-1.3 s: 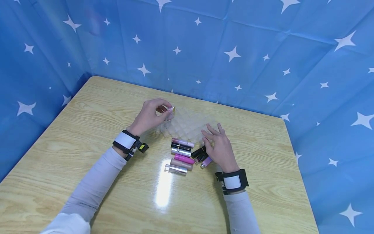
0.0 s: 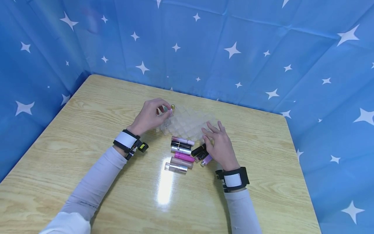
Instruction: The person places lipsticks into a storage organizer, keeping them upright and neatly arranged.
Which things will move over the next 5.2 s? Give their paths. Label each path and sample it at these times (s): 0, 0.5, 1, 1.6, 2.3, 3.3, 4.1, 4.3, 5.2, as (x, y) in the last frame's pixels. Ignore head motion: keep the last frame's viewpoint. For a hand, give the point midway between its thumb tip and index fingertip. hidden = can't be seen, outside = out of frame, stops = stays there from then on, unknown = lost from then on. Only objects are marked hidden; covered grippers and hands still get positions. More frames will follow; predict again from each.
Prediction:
rose beige lipstick: (182, 162) (182, 162) (182, 162) (182, 162) (180, 162) (184, 149) (182, 142) (181, 143) (168, 117)
left hand: (171, 111) (172, 111) (174, 131) (172, 159) (170, 160) (184, 153) (182, 143) (181, 143) (169, 113)
right hand: (202, 132) (202, 132) (197, 137) (190, 164) (190, 166) (182, 151) (178, 148) (178, 147) (202, 134)

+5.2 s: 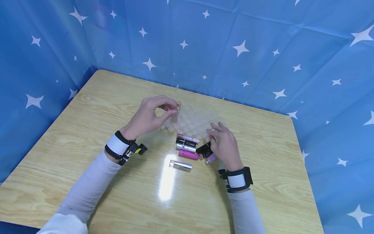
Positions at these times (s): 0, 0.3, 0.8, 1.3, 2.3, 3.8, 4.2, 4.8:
hot pink lipstick: (188, 155) (188, 155) (188, 155) (188, 155) (188, 155) (189, 157) (190, 155) (193, 145)
left hand: (176, 110) (176, 111) (174, 115) (175, 118) (175, 119) (185, 154) (186, 157) (191, 148)
right hand: (208, 133) (208, 133) (208, 133) (208, 133) (207, 132) (193, 159) (193, 158) (193, 148)

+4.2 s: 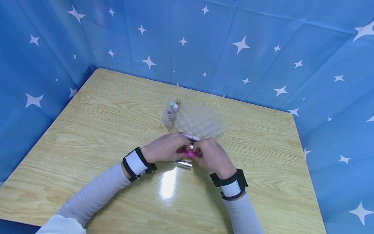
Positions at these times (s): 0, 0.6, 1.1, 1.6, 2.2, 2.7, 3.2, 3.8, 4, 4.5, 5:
hot pink lipstick: (190, 153) (193, 143) (193, 140) (191, 143) (187, 129) (184, 108) (182, 101) (182, 105) stops
left hand: (186, 155) (191, 146) (194, 141) (192, 141) (188, 125) (185, 104) (183, 98) (183, 103) (183, 104) stops
right hand: (193, 156) (193, 146) (190, 143) (189, 146) (200, 132) (209, 130) stops

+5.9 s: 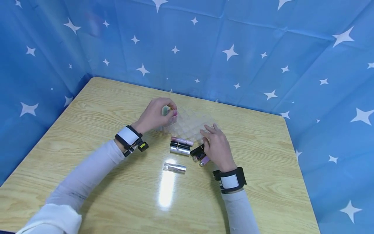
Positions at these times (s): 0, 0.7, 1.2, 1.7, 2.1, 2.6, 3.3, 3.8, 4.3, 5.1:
silver lipstick: (180, 151) (180, 151) (179, 150) (180, 152) (179, 151) (181, 150) (183, 145) (183, 144) (181, 144) (174, 116)
left hand: (175, 111) (175, 138) (174, 144) (173, 147) (175, 151) (178, 152) (181, 147) (182, 146) (182, 145) (174, 112)
right hand: (202, 134) (196, 137) (184, 151) (181, 155) (182, 154) (182, 150) (180, 144) (179, 150) (178, 151) (199, 134)

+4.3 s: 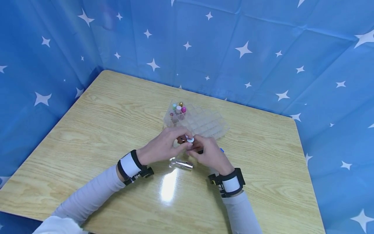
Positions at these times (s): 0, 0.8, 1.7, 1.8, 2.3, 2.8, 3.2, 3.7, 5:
silver lipstick: (190, 142) (184, 113) (183, 113) (182, 113) (182, 114) (182, 116) stops
left hand: (191, 142) (185, 109) (183, 109) (183, 110) (183, 112) (182, 114) (183, 116) stops
right hand: (186, 149) (208, 132) stops

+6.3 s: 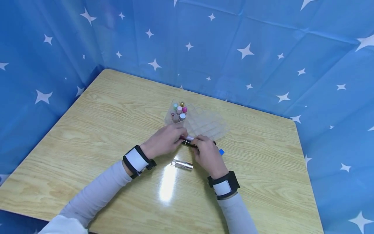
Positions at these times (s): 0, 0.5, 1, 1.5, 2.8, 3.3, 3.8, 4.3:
black lipstick with gold band: (188, 144) (189, 145) (191, 144) (194, 144) (194, 134) (191, 118) (192, 109) (193, 103)
left hand: (184, 140) (183, 144) (188, 144) (193, 144) (194, 132) (193, 114) (194, 104) (195, 98)
right hand: (191, 146) (191, 148) (192, 143) (192, 142) (194, 136) (209, 132) stops

